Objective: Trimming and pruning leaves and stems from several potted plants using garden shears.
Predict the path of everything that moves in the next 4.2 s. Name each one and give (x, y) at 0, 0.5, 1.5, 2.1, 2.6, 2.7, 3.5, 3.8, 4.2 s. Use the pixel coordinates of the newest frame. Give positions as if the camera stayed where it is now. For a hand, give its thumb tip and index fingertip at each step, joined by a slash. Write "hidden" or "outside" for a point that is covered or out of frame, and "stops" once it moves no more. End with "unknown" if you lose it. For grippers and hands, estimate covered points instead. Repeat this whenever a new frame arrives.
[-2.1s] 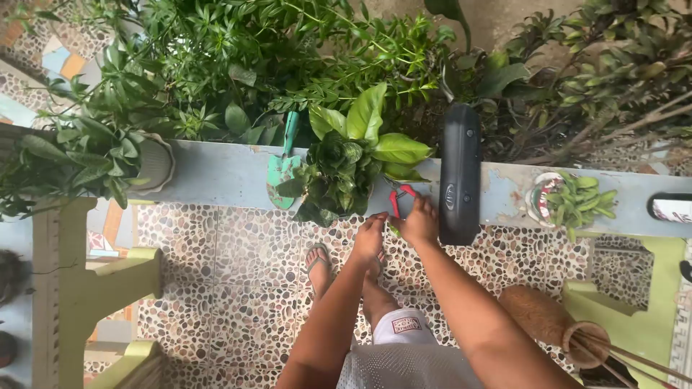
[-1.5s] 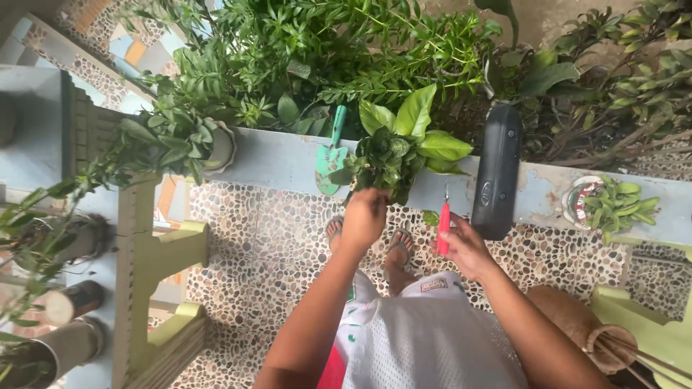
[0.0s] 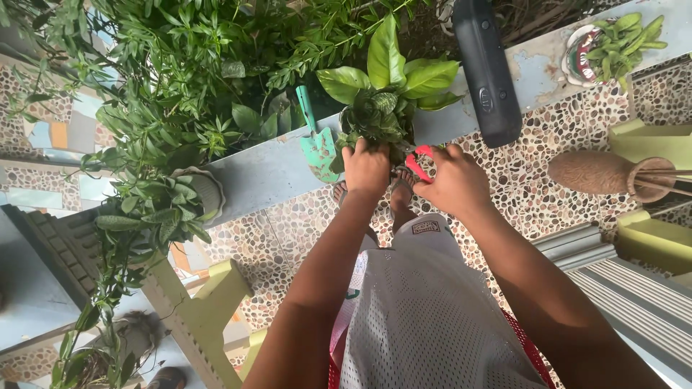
red-handled garden shears: (417, 159) (428, 168) (388, 173) (383, 199) (368, 200) (362, 205) (355, 194) (359, 195) (353, 191)
left hand: (382, 159)/(381, 154) (383, 165)/(382, 166) (352, 174)/(351, 164) (350, 171)/(347, 165) (347, 169)/(351, 160) (347, 165)/(346, 160) (341, 164)/(341, 161) (352, 173)/(352, 157) (339, 159)/(342, 153)
right hand: (419, 187)/(436, 147) (429, 188)/(434, 164) (405, 186)/(386, 169) (400, 202)/(382, 200) (384, 200)/(362, 205) (378, 206)/(353, 213) (360, 192)/(350, 196) (366, 190)/(354, 194) (359, 187)/(353, 189)

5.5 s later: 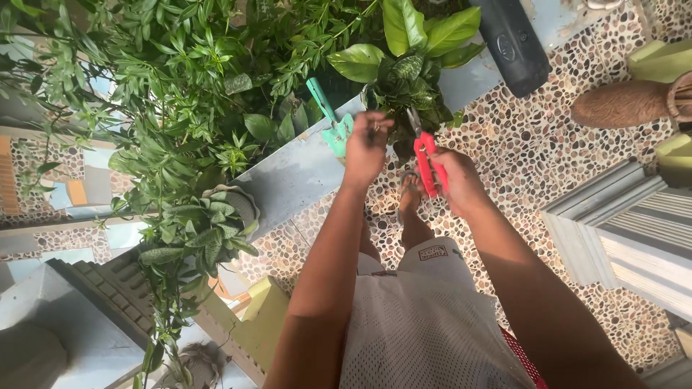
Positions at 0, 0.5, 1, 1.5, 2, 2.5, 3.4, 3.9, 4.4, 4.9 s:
red-handled garden shears: (425, 151) (429, 118) (423, 105) (425, 106) (430, 109) (422, 110) hidden hidden (404, 120) (411, 111)
left hand: (380, 133)/(378, 126) (388, 128)/(386, 118) (401, 142)/(399, 131) (383, 128)/(379, 112) (388, 117)/(383, 113) (397, 112)/(381, 118) (387, 127)/(383, 121) (388, 128)/(378, 122) (384, 120)/(379, 119) (385, 122)/(381, 120)
right hand: (439, 156)/(422, 153) (436, 127)/(428, 122) (433, 115)/(426, 102) (435, 120)/(427, 93) (441, 129)/(436, 98) (435, 130)/(439, 100) (423, 100)/(422, 92) (422, 110)/(416, 100) (422, 120)/(421, 106) (428, 115)/(428, 102)

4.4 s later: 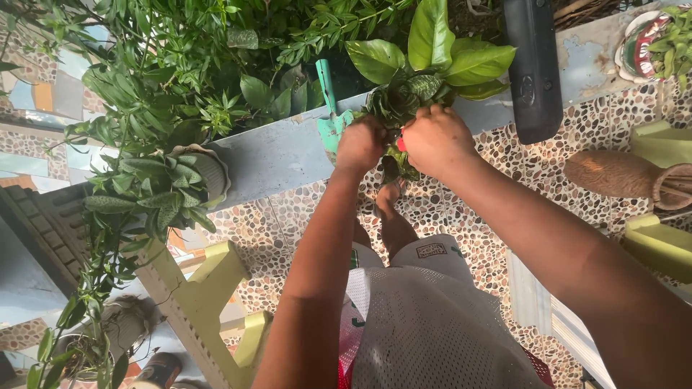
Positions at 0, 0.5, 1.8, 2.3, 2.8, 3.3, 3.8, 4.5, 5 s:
red-handled garden shears: (401, 144) (411, 139) (449, 155) (444, 138) (437, 138) (423, 134) (418, 135) (412, 136) (469, 151)
left hand: (382, 134)/(378, 131) (382, 137)/(379, 134) (393, 138)/(387, 141) (406, 136)/(403, 127) (404, 138)/(398, 138) (392, 134)/(386, 136) (394, 127)/(390, 134) (394, 127)/(391, 133) (345, 145)/(350, 146)
right hand: (419, 150)/(422, 135) (426, 149)/(430, 135) (446, 175)/(467, 141) (452, 159)/(459, 131) (455, 151)/(451, 138) (437, 151)/(433, 144) (432, 143)/(430, 130) (432, 140)/(430, 126) (465, 170)/(480, 149)

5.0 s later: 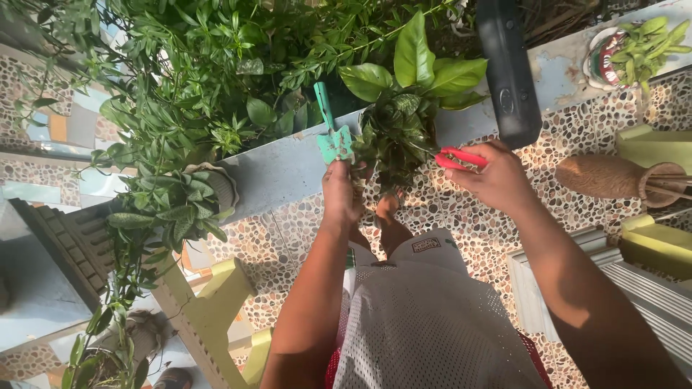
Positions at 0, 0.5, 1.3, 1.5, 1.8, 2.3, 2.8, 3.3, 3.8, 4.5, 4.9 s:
red-handled garden shears: (452, 158) (340, 180) (314, 183) (297, 196) (266, 233) outside outside outside outside outside outside
withered brown leaf cuttings: (344, 151) (325, 167) (307, 159) (307, 159) (307, 159) (307, 159) (307, 159) (307, 159) (307, 159) (307, 159) hidden
left hand: (344, 159)/(349, 159) (312, 154)/(317, 164) (292, 176)/(281, 168) (271, 207)/(264, 199) (249, 256)/(264, 253) outside outside outside outside outside outside
right hand: (450, 174)/(462, 155) (346, 181)/(339, 175) (318, 182)/(312, 181) (299, 195)/(299, 201) (269, 232)/(273, 236) outside outside outside outside outside outside

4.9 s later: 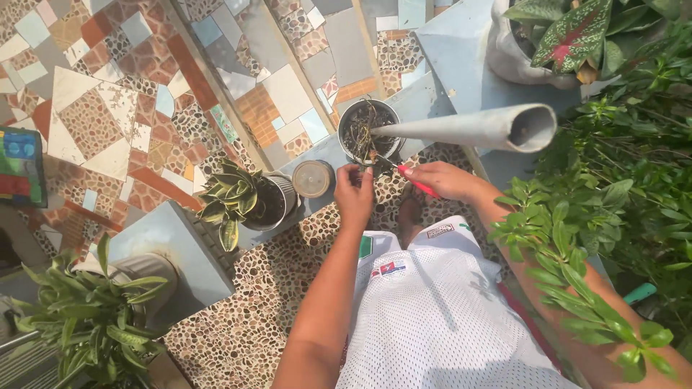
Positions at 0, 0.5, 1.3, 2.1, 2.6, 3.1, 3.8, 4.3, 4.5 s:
red-handled garden shears: (410, 175) (407, 168) (393, 168) (374, 167) (374, 174) (379, 170) (382, 173) (364, 168) (363, 165)
left hand: (366, 170)/(358, 169) (367, 168)/(365, 167) (363, 178)/(366, 180) (349, 172)/(349, 170) (340, 173)/(341, 177) (340, 162)/(338, 169) (350, 148)/(345, 146) (337, 163)/(337, 166) (334, 167)/(335, 167)
right hand: (406, 171)/(408, 187) (399, 166)/(404, 177) (390, 168)/(395, 179) (368, 162)/(377, 175) (371, 177)/(378, 174) (374, 171)/(386, 176) (382, 167)/(386, 184) (361, 153)/(363, 176) (354, 150)/(366, 177)

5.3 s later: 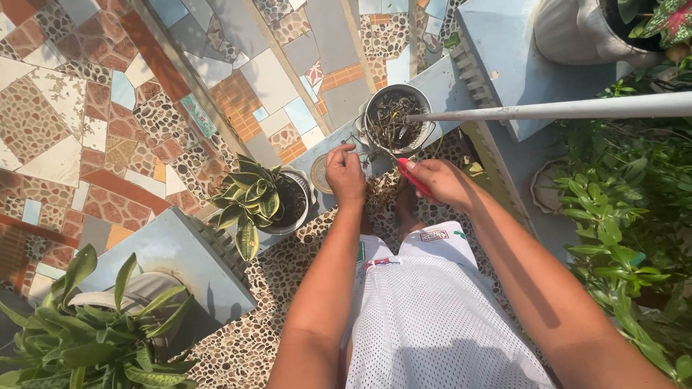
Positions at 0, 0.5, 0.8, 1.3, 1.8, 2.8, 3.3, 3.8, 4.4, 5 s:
red-handled garden shears: (408, 170) (409, 194) (429, 199) (461, 166) (455, 185) (473, 150) (480, 157) (447, 163) (444, 163) (382, 182)
bunch of thin dried stems: (373, 143) (387, 139) (383, 140) (395, 139) (399, 160) (410, 126) (410, 137) (394, 156) (349, 132) (304, 197)
left hand: (351, 151)/(357, 155) (401, 150)/(368, 141) (381, 160)/(376, 159) (408, 157)/(398, 165) (426, 187)/(406, 196) (442, 139)/(437, 112) (422, 160)/(419, 155) (391, 162)/(387, 164) (346, 132)/(350, 147) (304, 204)/(308, 206)
right hand: (409, 163)/(410, 182) (412, 195)/(421, 208) (429, 200)/(435, 204) (462, 160)/(461, 174) (454, 174)/(452, 190) (475, 142)/(465, 156) (486, 149)/(474, 161) (449, 158)/(439, 157) (448, 160)/(441, 161) (394, 176)/(375, 168)

